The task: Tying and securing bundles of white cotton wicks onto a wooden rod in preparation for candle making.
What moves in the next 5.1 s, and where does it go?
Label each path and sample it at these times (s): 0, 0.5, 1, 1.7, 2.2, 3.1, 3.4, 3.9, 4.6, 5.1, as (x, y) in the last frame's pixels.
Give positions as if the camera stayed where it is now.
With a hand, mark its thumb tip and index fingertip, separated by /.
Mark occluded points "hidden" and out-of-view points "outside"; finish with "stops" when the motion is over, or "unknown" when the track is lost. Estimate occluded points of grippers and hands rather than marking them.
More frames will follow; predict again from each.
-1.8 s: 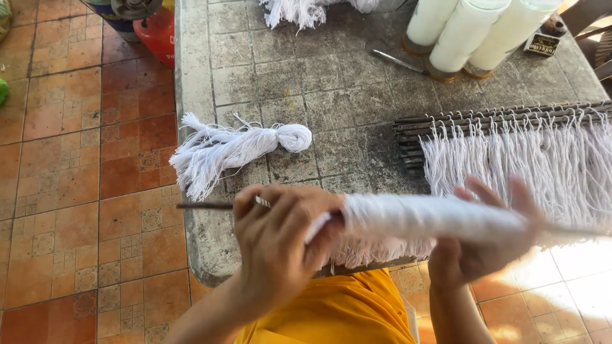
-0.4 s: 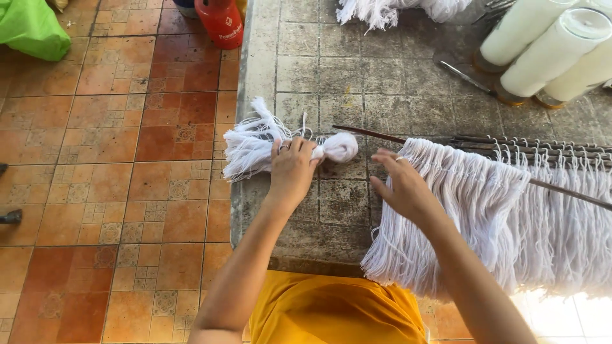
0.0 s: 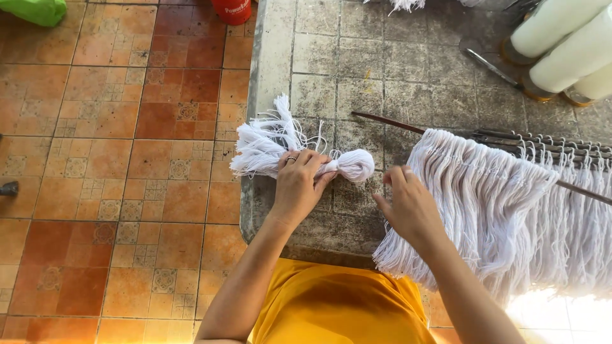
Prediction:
white cotton wick strand: hidden hidden hidden (382, 294) (380, 178) (357, 189) (374, 185) (377, 185) (381, 185) (383, 183)
left hand: (335, 176)/(329, 163) (341, 174)/(337, 164) (341, 174)/(335, 163) (338, 156)/(344, 143) (360, 197)/(373, 187) (304, 195)/(301, 190) (317, 199)/(312, 196) (299, 188)/(293, 188) (327, 203)/(320, 204) (351, 208)/(344, 203)
right hand: (376, 201)/(387, 187) (369, 187)/(369, 179) (360, 181)/(362, 181) (389, 230)/(385, 219) (402, 164)/(409, 159) (406, 173)/(413, 163) (330, 205)/(332, 194) (337, 201)/(342, 199) (333, 211)/(328, 206) (347, 207)/(346, 204)

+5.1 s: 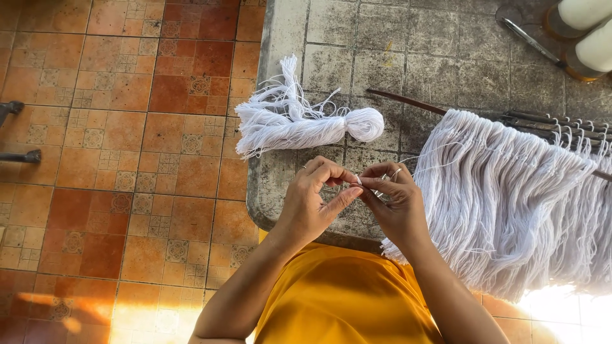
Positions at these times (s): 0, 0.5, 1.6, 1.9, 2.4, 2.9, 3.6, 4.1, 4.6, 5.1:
white cotton wick strand: (397, 164) (399, 164) (389, 159) (385, 177) (355, 180) (357, 223) (403, 175) (400, 181) (395, 184) (392, 181)
left hand: (360, 189)/(353, 184) (353, 177)/(352, 183) (310, 167)/(314, 159) (333, 171)/(329, 171) (363, 199)/(368, 199) (384, 188)/(388, 183) (407, 197)/(399, 182) (391, 178)/(383, 178) (388, 177)/(386, 178) (382, 177)/(385, 169)
right hand: (356, 189)/(355, 185) (354, 190)/(353, 188) (465, 143)/(477, 143) (422, 159)/(438, 137) (350, 172)/(346, 169) (392, 196)/(402, 186) (395, 172)/(403, 169) (394, 178)/(400, 179) (396, 183)/(397, 183) (398, 178)/(395, 182)

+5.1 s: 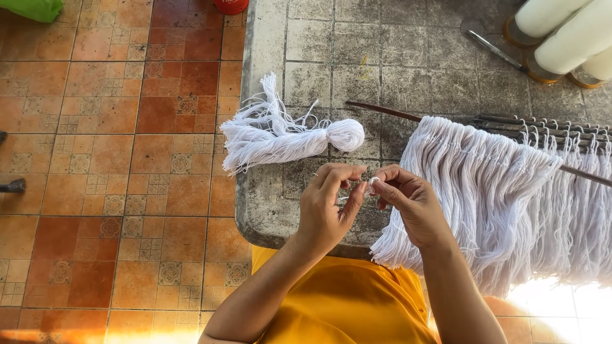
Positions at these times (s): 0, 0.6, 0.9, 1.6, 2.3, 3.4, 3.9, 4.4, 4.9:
white cotton wick strand: (371, 185) (368, 181) (359, 190) (363, 187) (357, 183) (353, 208) (384, 177) (383, 198) (372, 195)
left hand: (361, 182)/(363, 175) (358, 185)/(360, 183) (361, 187)/(361, 187) (351, 178)/(352, 181) (341, 175)/(343, 176) (345, 181)/(345, 183) (373, 191)/(363, 189) (324, 140)/(322, 137) (321, 144)/(321, 136)
right hand: (377, 183)/(375, 186) (370, 183)/(373, 186) (375, 180)/(374, 185) (376, 182)/(368, 182) (368, 184)/(364, 187) (351, 193)/(358, 202) (416, 162)/(370, 134) (387, 139)/(383, 142) (343, 141)/(345, 135)

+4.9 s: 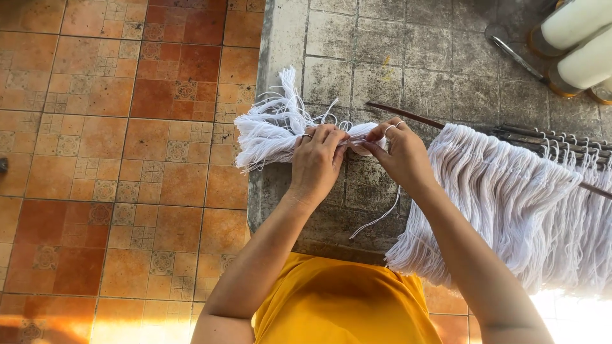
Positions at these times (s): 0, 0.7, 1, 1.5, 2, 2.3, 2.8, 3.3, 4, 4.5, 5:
white cotton wick strand: (394, 203) (390, 213) (414, 204) (446, 193) (407, 211) (397, 209) (357, 200) (383, 199) (464, 176) (411, 194) (423, 195)
white cotton wick strand: hidden (382, 180) (407, 298) (397, 171) (366, 180) (362, 179) (404, 185) (409, 180) (337, 170) (392, 203) (380, 196)
left hand: (344, 148)/(345, 139) (353, 151)/(355, 138) (350, 142)/(354, 126) (341, 188)/(351, 171) (309, 176)/(307, 174) (317, 208)/(310, 207) (341, 208)/(335, 210) (379, 215)/(367, 162) (302, 171)/(305, 154) (391, 205)/(395, 202) (396, 219)/(393, 218)
right hand: (367, 145)/(370, 140) (407, 207)/(416, 211) (440, 244)/(427, 252) (472, 148)/(477, 149) (429, 161)/(397, 177) (414, 169)/(381, 171) (340, 216)/(335, 211) (353, 209)/(349, 208) (537, 156)/(462, 138) (387, 218)/(387, 201) (388, 203)/(389, 198)

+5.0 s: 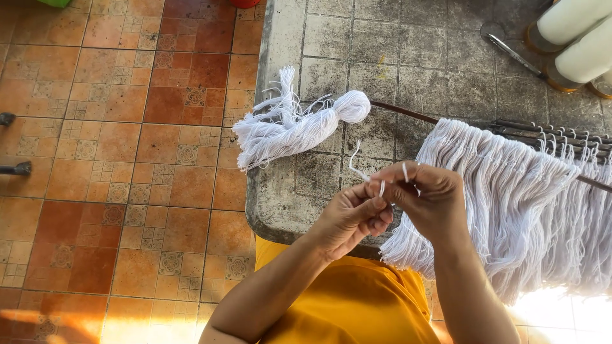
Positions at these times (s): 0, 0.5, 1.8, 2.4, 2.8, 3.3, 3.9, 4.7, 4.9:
white cotton wick strand: (405, 174) (426, 178) (399, 172) (404, 170) (394, 174) (412, 163) (418, 176) (399, 175) (396, 164)
white cotton wick strand: (366, 178) (350, 199) (384, 191) (385, 192) (376, 190) (392, 185) (391, 197) (370, 187) (369, 187)
left hand: (382, 201)/(381, 201) (388, 189)/(401, 184) (378, 176)/(378, 178) (371, 185)/(372, 189) (372, 183)/(368, 183) (398, 197)/(387, 185) (387, 210)/(391, 206) (339, 142)/(346, 134) (338, 143)/(346, 134)
right hand: (372, 183)/(373, 178) (396, 196)/(401, 184) (391, 180)/(386, 181) (394, 177)/(381, 180) (373, 195)/(378, 193) (432, 173)/(388, 142) (446, 161)/(409, 148) (392, 125)/(372, 141) (363, 144)/(361, 134)

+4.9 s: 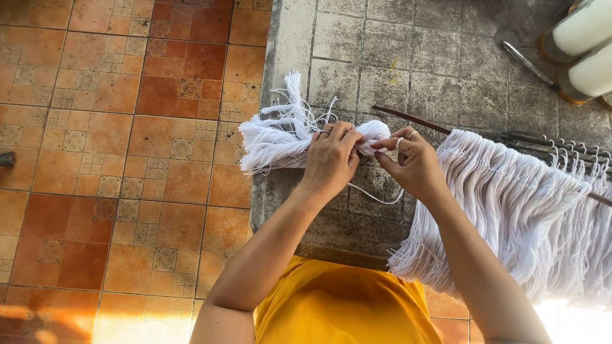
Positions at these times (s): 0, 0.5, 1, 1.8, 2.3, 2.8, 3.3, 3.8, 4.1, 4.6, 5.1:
white cotton wick strand: (413, 180) (407, 151) (447, 157) (515, 167) (363, 202) (357, 204) (530, 172) (408, 184) (419, 210) (432, 200) (435, 196)
white cotton wick strand: hidden hidden (404, 337) (401, 216) (408, 213) (407, 213) (407, 169) (374, 197) (359, 197) (354, 236) (403, 205)
left hand: (351, 153)/(360, 144) (352, 150)/(358, 144) (362, 146)/(366, 132) (311, 183)/(312, 175) (336, 208)/(327, 204) (345, 213)/(335, 210) (322, 184)/(334, 187) (369, 205)/(365, 203) (382, 226)/(387, 227) (391, 216)/(391, 213) (396, 207)/(393, 207)
right hand: (377, 156)/(375, 146) (384, 164)/(385, 163) (420, 207)/(420, 206) (479, 166)/(501, 197) (346, 223)/(347, 213) (341, 217)/(342, 214) (488, 159)/(501, 164) (381, 202)/(382, 197) (374, 220)/(371, 214) (388, 215)/(390, 208) (395, 205)/(401, 198)

